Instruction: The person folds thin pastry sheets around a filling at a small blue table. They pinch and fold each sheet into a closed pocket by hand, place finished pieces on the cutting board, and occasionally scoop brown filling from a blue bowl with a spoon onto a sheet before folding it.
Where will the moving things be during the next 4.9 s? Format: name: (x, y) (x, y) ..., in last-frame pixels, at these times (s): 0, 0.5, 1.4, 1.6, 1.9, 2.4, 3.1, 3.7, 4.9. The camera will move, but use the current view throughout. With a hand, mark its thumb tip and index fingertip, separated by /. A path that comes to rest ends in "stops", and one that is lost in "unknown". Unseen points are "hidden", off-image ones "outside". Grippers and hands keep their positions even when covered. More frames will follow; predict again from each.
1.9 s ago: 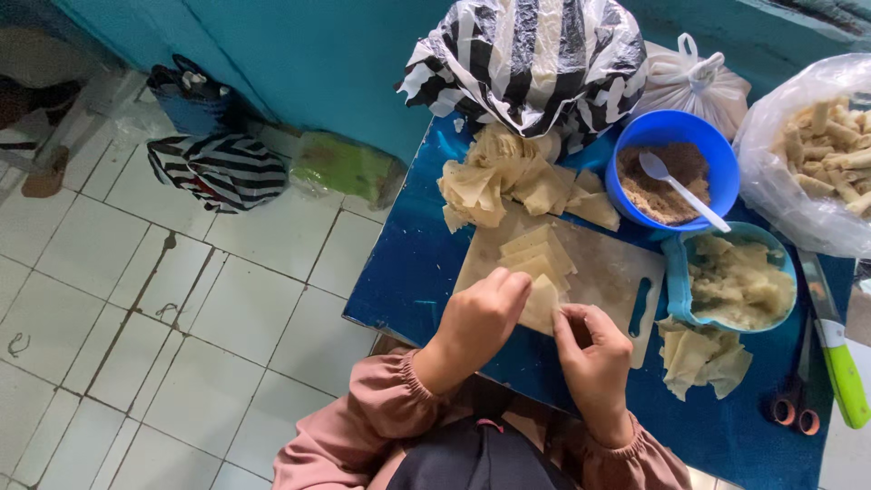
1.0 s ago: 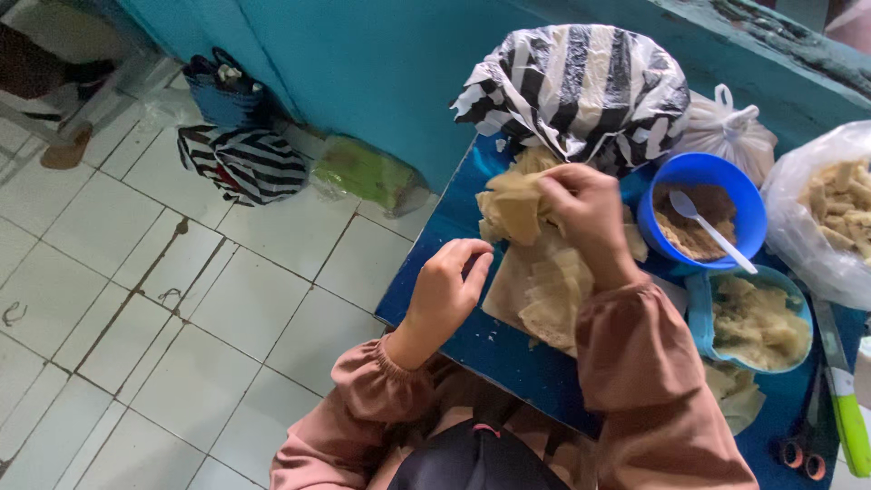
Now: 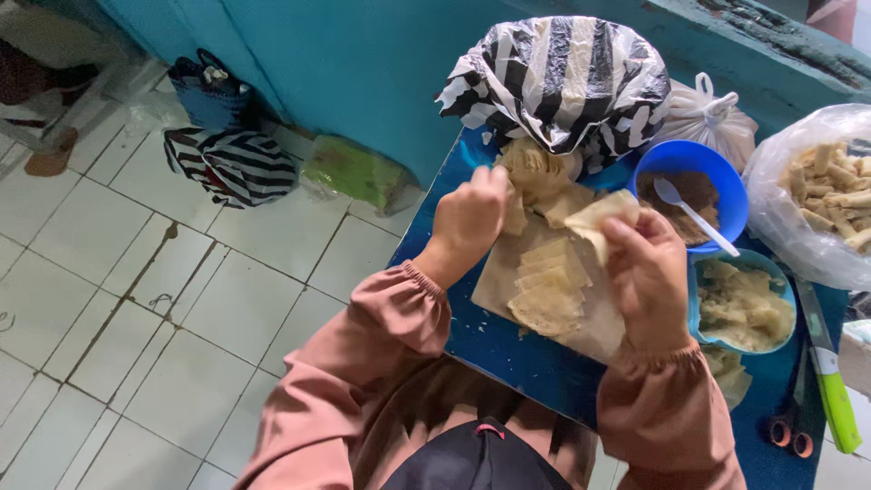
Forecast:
thin pale pastry sheet: (602, 218) (567, 326) (552, 319) stops
bunch of pale pastry sheets: (509, 208) (492, 195) stops
left hand: (511, 185)/(499, 184) (558, 329)/(552, 319) (527, 315)/(527, 303) (520, 323)/(532, 308) (538, 331)/(533, 312) (542, 331)/(537, 310) (522, 330)/(535, 301) (524, 321)/(534, 294) (538, 297)/(544, 253)
right hand: (614, 222)/(617, 208) (572, 342)/(577, 328) (561, 337)/(577, 319) (664, 354)/(702, 335) (692, 351)/(723, 343) (695, 352)/(690, 335) (579, 334)/(552, 289) (589, 327)/(543, 282) (593, 297)/(564, 250)

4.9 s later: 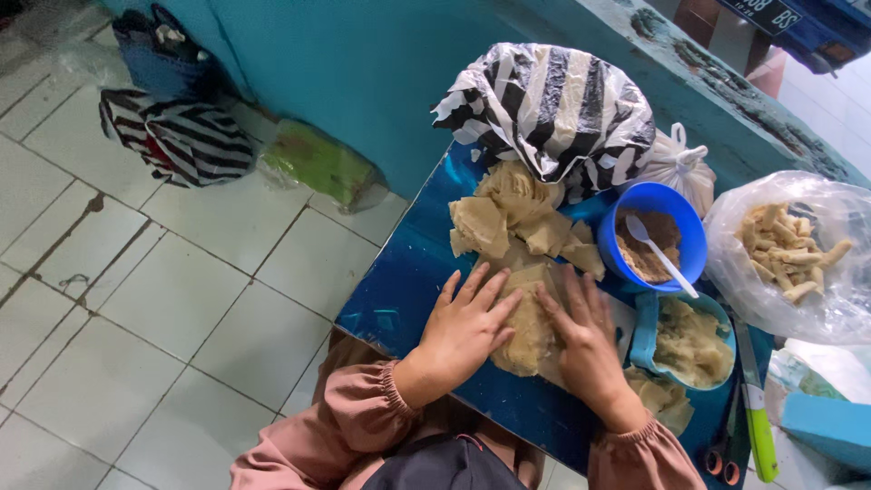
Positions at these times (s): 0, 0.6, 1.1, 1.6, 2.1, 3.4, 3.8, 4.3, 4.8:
white plastic spoon: (659, 253) (659, 253) (659, 253) (659, 253) (659, 253) (659, 253) (649, 258) (653, 224) (704, 255)
thin pale pastry sheet: (521, 348) (521, 348) (521, 348) (521, 348) (521, 348) (565, 372) (570, 371) stops
left hand: (510, 331)/(518, 290) (513, 333)/(520, 293) (509, 333)/(517, 293) (501, 341)/(511, 302) (502, 335)/(513, 297) (494, 316)/(497, 308) (545, 365)/(536, 357) (544, 360)/(541, 349) (549, 366)/(554, 355)
right hand: (558, 334)/(536, 288) (569, 315)/(540, 275) (604, 320)/(592, 288) (645, 436)/(652, 397) (602, 422)/(605, 393) (598, 409)/(596, 368) (668, 284)/(693, 275) (654, 224)/(653, 214) (687, 240)/(690, 250)

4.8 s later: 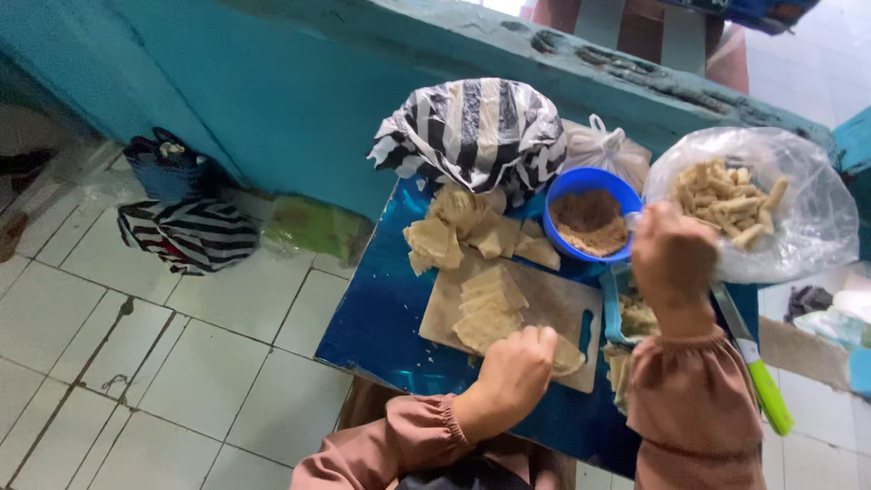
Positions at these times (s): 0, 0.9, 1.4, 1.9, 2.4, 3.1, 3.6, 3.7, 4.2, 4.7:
white plastic spoon: (653, 222) (606, 226) (614, 223) (621, 227) (618, 235) (605, 378) (587, 391) (586, 391) (604, 386) (605, 227)
left hand: (542, 361)/(543, 348) (534, 365)/(539, 336) (532, 360)/(538, 336) (534, 358)/(538, 335) (531, 361)/(538, 335) (528, 360)/(534, 335) (524, 357)/(528, 328) (525, 357)/(529, 328) (535, 359)/(536, 330) (543, 365)/(546, 352)
right hand: (636, 212)/(644, 221) (626, 219)/(619, 220) (648, 220)/(633, 221) (658, 223)/(641, 224) (663, 229)/(646, 231) (644, 390)/(632, 380) (610, 416)/(609, 407) (611, 417)/(609, 407) (638, 400)/(633, 392) (632, 222)/(638, 205)

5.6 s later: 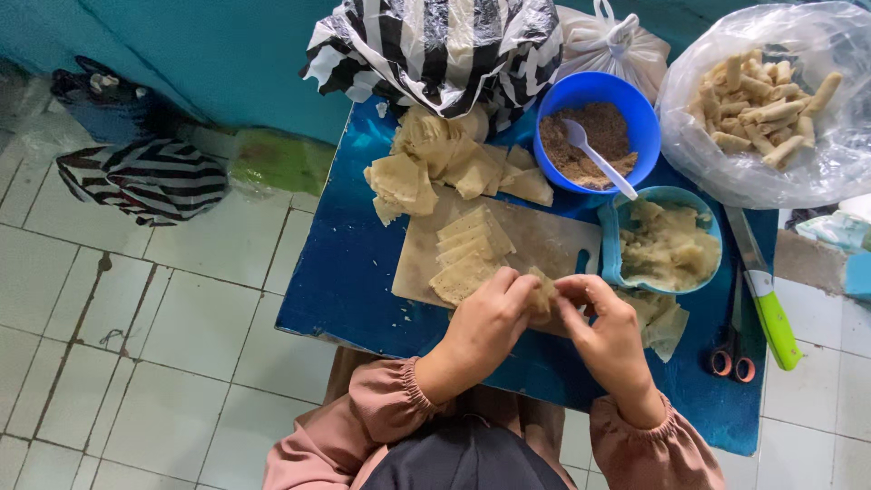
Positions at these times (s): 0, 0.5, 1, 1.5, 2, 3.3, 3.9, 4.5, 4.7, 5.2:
white plastic spoon: (599, 159) (599, 159) (599, 159) (599, 159) (599, 159) (599, 159) (599, 159) (599, 159) (597, 159) (598, 127)
thin pale pastry sheet: (460, 279) (460, 279) (460, 279) (460, 279) (460, 279) (460, 279) (468, 278) (530, 297) stops
thin pale pastry sheet: (542, 295) (539, 294) (544, 301) (540, 300) (542, 295) (595, 242) hidden hidden hidden hidden
left hand: (528, 312)/(537, 285) (523, 315)/(528, 306) (534, 317)/(528, 308) (521, 308)/(518, 302) (533, 300)/(540, 282) (452, 256)/(444, 211) (453, 248)/(443, 244) (496, 292)/(485, 281) (501, 292)/(489, 283) (507, 288)/(499, 280)
right hand: (560, 301)/(560, 288) (560, 329)/(547, 307) (554, 310)/(563, 304) (549, 312)/(553, 304) (545, 310)/(549, 294) (589, 255)/(601, 246) (506, 319)/(492, 294) (608, 261)/(615, 230) (609, 186)/(630, 167) (630, 119)/(615, 122)

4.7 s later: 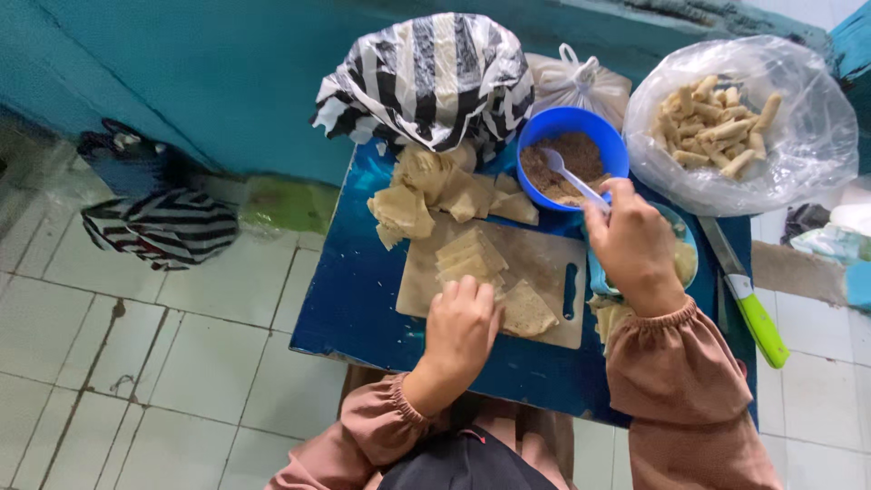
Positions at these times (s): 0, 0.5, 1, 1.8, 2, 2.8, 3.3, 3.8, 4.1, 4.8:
white plastic spoon: (576, 181) (575, 154) (612, 193) (546, 334) (548, 336) (581, 166) stops
left hand: (500, 308)/(488, 300) (505, 305)/(497, 297) (500, 296)/(497, 295) (503, 308)/(501, 277) (505, 309)/(506, 275) (516, 312)/(514, 296) (518, 316)/(513, 300) (515, 316)/(522, 297) (512, 316)/(512, 311) (514, 307)/(510, 298)
right hand: (590, 205)/(607, 187) (602, 146)/(590, 149) (665, 196)/(646, 198) (586, 390)/(575, 363) (584, 393)/(574, 367) (560, 300)/(569, 298) (551, 309)/(555, 292) (531, 308)/(538, 300) (537, 324)/(532, 307) (528, 315)/(534, 310)

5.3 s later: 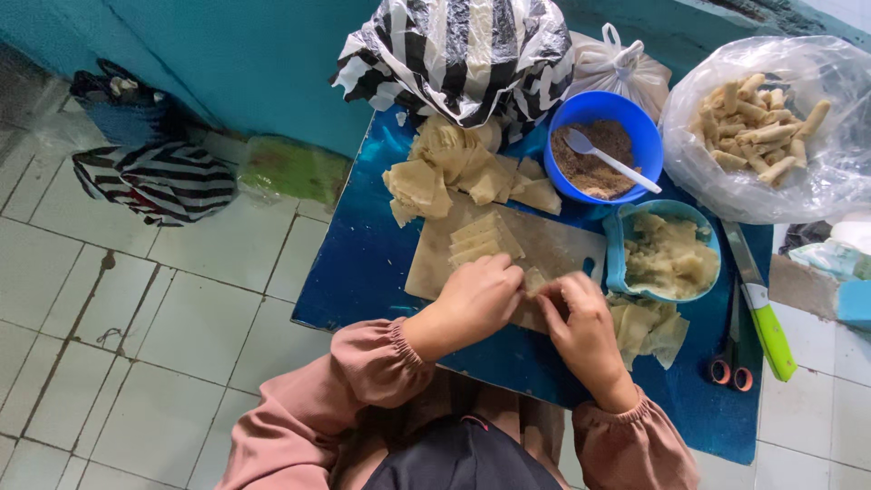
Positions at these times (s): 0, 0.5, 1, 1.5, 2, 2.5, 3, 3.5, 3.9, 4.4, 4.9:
white plastic spoon: (611, 161) (611, 161) (611, 161) (611, 161) (611, 161) (611, 161) (605, 162) (614, 139) (619, 145) (622, 164) (635, 163)
thin pale pastry sheet: (532, 290) (531, 313) (542, 290) (555, 266) hidden hidden hidden hidden hidden hidden hidden
thin pale pastry sheet: (476, 252) (476, 252) (476, 252) (476, 252) (476, 252) (530, 291) stops
left hand: (519, 294)/(512, 288) (525, 316)/(526, 302) (520, 316)/(530, 280) (465, 254)/(473, 211) (467, 238)/(466, 219) (467, 239)/(465, 227) (504, 292)/(504, 289) (513, 301)/(521, 278) (515, 299)/(520, 279) (510, 299)/(517, 273) (512, 296)/(517, 270)
right hand: (541, 298)/(544, 291) (537, 317)/(538, 305) (548, 328)/(548, 292) (560, 276)/(565, 260) (559, 295)/(547, 277) (570, 332)/(559, 309) (630, 181)/(647, 174) (625, 127)/(613, 131) (658, 135)/(637, 139) (652, 155)/(635, 158) (688, 162)/(666, 162)

